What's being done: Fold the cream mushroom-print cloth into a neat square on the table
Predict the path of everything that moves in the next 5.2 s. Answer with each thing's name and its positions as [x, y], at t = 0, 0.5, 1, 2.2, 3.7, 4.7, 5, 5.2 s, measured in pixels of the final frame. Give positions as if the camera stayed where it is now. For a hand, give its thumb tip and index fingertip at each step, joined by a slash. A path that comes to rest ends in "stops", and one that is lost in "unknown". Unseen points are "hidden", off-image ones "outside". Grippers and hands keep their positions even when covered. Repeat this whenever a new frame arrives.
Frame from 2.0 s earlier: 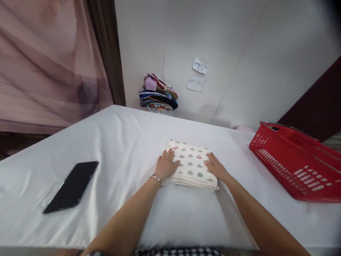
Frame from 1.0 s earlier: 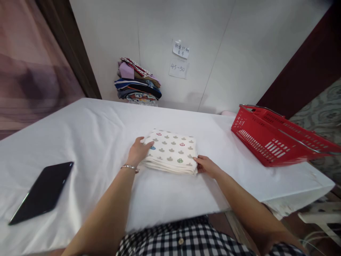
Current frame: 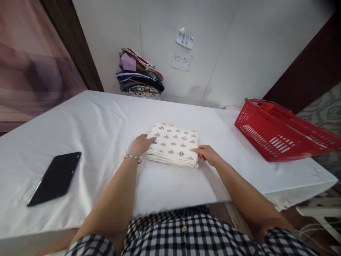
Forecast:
left hand: [155, 138]/[148, 137] [155, 138]/[148, 137] [155, 139]/[149, 137] [154, 141]/[150, 140] [155, 142]/[150, 140] [152, 151]/[155, 151] [157, 156]/[159, 153] [159, 157]/[159, 154]
right hand: [193, 150]/[200, 154] [191, 156]/[196, 161] [194, 155]/[199, 162] [194, 140]/[197, 142] [158, 151]/[158, 143] [178, 157]/[175, 157] stops

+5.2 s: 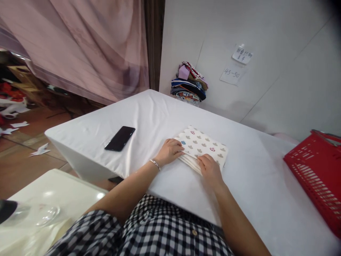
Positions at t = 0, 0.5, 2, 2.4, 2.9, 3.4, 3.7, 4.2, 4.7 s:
left hand: [184, 153]/[185, 151] [183, 150]/[184, 152] [184, 152]/[184, 153] [185, 151]/[184, 152] [186, 156]/[186, 157] [186, 154]/[182, 158] [185, 153]/[184, 156] [185, 153]/[184, 156] [184, 152]/[188, 149]

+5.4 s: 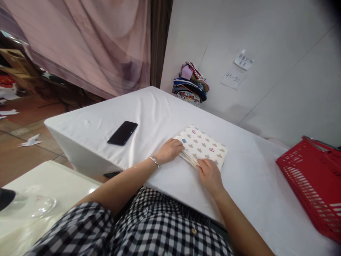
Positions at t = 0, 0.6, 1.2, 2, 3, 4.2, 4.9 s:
left hand: [182, 150]/[184, 150] [178, 147]/[178, 149] [188, 152]/[187, 154] [186, 153]/[185, 155] [194, 149]/[194, 141] [195, 141]/[189, 131] [190, 138]/[181, 135]
right hand: [198, 166]/[196, 162] [206, 177]/[200, 167] [201, 163]/[199, 167] [200, 165]/[200, 169] [201, 151]/[199, 147] [214, 157]/[221, 153] [216, 156]/[225, 149]

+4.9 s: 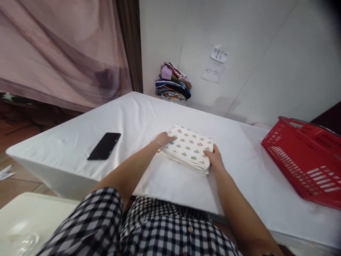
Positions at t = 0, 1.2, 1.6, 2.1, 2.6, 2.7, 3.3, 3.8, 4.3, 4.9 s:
cream mushroom-print cloth: [188, 148] [192, 144] [193, 144] [193, 144] [192, 144] [192, 144] [192, 144] [192, 144] [192, 145] [190, 146]
left hand: [177, 138]/[169, 137] [190, 153]/[188, 156] [190, 152]/[188, 156] [189, 155]/[187, 158] [190, 159]/[188, 157] [189, 158]/[188, 158] [188, 158]/[188, 159] [185, 158]/[182, 159] [181, 156]/[176, 160] [177, 155]/[174, 159]
right hand: [205, 150]/[213, 142] [217, 161]/[213, 159] [216, 160]/[212, 160] [216, 163]/[213, 164] [215, 162]/[213, 164] [215, 163]/[212, 163] [216, 162]/[212, 163] [218, 161]/[214, 158] [217, 163]/[213, 162] [193, 144]/[193, 137]

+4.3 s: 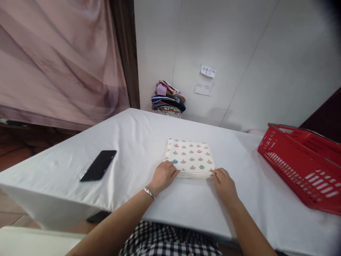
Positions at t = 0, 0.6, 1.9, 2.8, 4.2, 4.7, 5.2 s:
cream mushroom-print cloth: [189, 157] [187, 159] [189, 160] [189, 160] [191, 166] [206, 177] [179, 147]
left hand: [179, 170]/[174, 175] [175, 169]/[172, 173] [177, 153]/[173, 146] [174, 151]/[168, 150] [168, 162]/[171, 158] [166, 185]/[172, 162] [159, 134]/[158, 141]
right hand: [216, 175]/[212, 173] [190, 157]/[190, 149] [201, 151]/[205, 146] unknown

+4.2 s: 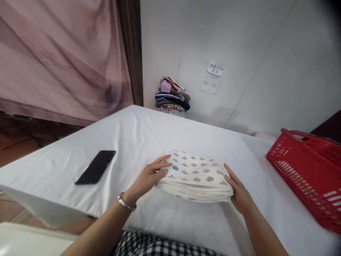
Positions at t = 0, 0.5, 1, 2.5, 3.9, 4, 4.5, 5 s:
cream mushroom-print cloth: [194, 175] [212, 193] [181, 150] [201, 169] stops
left hand: [169, 171]/[172, 165] [165, 204]/[174, 175] [161, 136]/[159, 143] [182, 162]/[179, 160] [177, 160]/[178, 159] [178, 160]/[178, 159] [182, 162]/[181, 162] [182, 162]/[181, 161]
right hand: [225, 175]/[224, 166] [249, 173]/[237, 175] [202, 134]/[201, 134] [192, 149]/[193, 144] [192, 145]/[185, 145] [192, 145]/[185, 145] [195, 146]/[190, 146] [193, 144]/[190, 146]

